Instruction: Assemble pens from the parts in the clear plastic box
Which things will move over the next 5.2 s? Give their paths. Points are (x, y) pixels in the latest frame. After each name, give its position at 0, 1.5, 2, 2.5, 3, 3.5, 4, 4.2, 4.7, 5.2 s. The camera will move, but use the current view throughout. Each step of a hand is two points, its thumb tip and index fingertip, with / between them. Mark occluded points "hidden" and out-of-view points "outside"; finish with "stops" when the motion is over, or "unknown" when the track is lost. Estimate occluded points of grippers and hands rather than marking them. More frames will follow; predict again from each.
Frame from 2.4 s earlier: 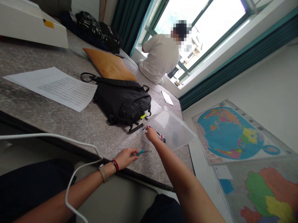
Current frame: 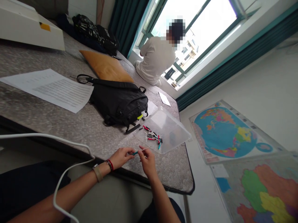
teal and black pen barrel: (135, 153) (135, 145) (134, 152) (132, 152) (130, 147) (130, 149) stops
thin white ink refill: (139, 151) (136, 141) (132, 146) (128, 152) (127, 142) hidden hidden hidden hidden hidden
left hand: (135, 156)/(136, 155) (137, 148)/(136, 147) (136, 156)/(137, 153) (134, 155)/(135, 152) (133, 150)/(131, 148) stops
right hand: (139, 151)/(138, 149) (152, 154)/(149, 162) (151, 159)/(148, 163) (150, 159)/(148, 162) (156, 145)/(154, 146) (158, 136)/(155, 135) (160, 134)/(158, 132) (160, 135)/(158, 131) (150, 132)/(148, 132) (150, 129)/(149, 129)

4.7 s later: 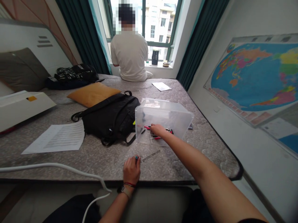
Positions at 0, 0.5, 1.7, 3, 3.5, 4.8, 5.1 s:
black pen grip section: hidden hidden hidden (157, 161) (162, 157) stops
right hand: (153, 131)/(152, 131) (149, 128)/(149, 129) (142, 150)/(143, 149) (158, 160)/(160, 160) (162, 160)/(163, 157) (161, 160)/(161, 155) (162, 158)/(160, 153)

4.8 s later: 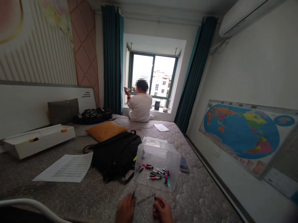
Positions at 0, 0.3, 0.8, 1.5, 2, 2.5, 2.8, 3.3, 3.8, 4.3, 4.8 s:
teal and black pen barrel: (133, 195) (132, 195) (132, 193) (129, 203) (133, 203) (135, 202) (135, 203) stops
thin white ink refill: (136, 189) (133, 188) (133, 186) (130, 196) (138, 199) (140, 196) (141, 196) (141, 198) (140, 198) (140, 199) hidden
black pen grip section: (155, 199) (155, 198) (155, 197) (155, 200) (142, 188) (143, 185) (144, 185) (144, 185) (143, 186) (143, 187) (137, 195)
left hand: (133, 198)/(135, 196) (133, 197)/(134, 196) (133, 196)/(134, 196) (133, 205)/(134, 208) (134, 207)/(135, 209) (135, 208)/(136, 207) (134, 209)/(135, 208) (134, 209)/(135, 208) (134, 209)/(135, 210) (134, 210)/(135, 211) (135, 210)/(136, 213)
right hand: (155, 201)/(155, 198) (156, 199)/(155, 195) (154, 199)/(154, 196) (153, 199)/(155, 195) (144, 187)/(146, 186) (145, 184)/(148, 183) (144, 185)/(148, 184) (142, 187)/(146, 185) (142, 188)/(145, 186) (141, 188)/(145, 187) (136, 194)/(138, 191)

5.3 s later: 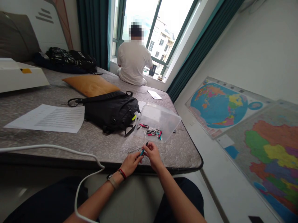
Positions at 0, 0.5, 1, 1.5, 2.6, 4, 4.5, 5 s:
right hand: (144, 146)/(147, 147) (147, 145)/(144, 141) (144, 147)/(145, 145) (145, 148)/(146, 147) (149, 147)/(148, 146) (147, 147)/(145, 146) (148, 147)/(146, 146) (143, 150)/(142, 148)

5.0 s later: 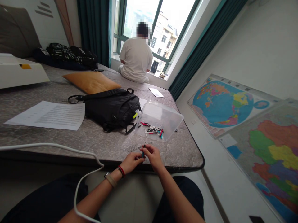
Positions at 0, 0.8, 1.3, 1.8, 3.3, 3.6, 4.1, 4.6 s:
teal and black pen barrel: (142, 155) (137, 152) (135, 149) (138, 145) (136, 143) stops
black pen grip section: (143, 147) (131, 147) (131, 143) (134, 140) (133, 136) stops
left hand: (146, 159)/(144, 163) (143, 153)/(139, 152) (140, 147)/(137, 149) (142, 144)/(140, 146) (140, 141)/(140, 144) stops
right hand: (144, 149)/(143, 147) (159, 142)/(160, 142) (155, 139)/(157, 134) (161, 128)/(160, 129) (160, 131)/(160, 129) (162, 131)/(161, 131) (159, 132)/(160, 131) (159, 131)/(159, 131)

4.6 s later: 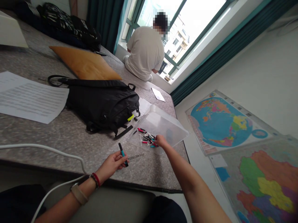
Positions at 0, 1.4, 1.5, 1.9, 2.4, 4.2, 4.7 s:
teal and black pen barrel: (124, 156) (119, 155) (119, 155) (122, 157) (124, 159) hidden outside
black pen grip section: (121, 147) (110, 155) (110, 153) (111, 153) (115, 154) hidden outside
small silver pen tip: hidden (132, 156) (131, 156) hidden hidden hidden outside
left hand: (130, 156)/(128, 157) (123, 155)/(124, 154) (124, 155)/(124, 154) (127, 156)/(126, 155) (130, 160)/(129, 157) unknown
right hand: (154, 141)/(154, 141) (133, 158)/(134, 153) (133, 159)/(132, 155) (135, 160)/(132, 163) (137, 160)/(132, 165) outside outside

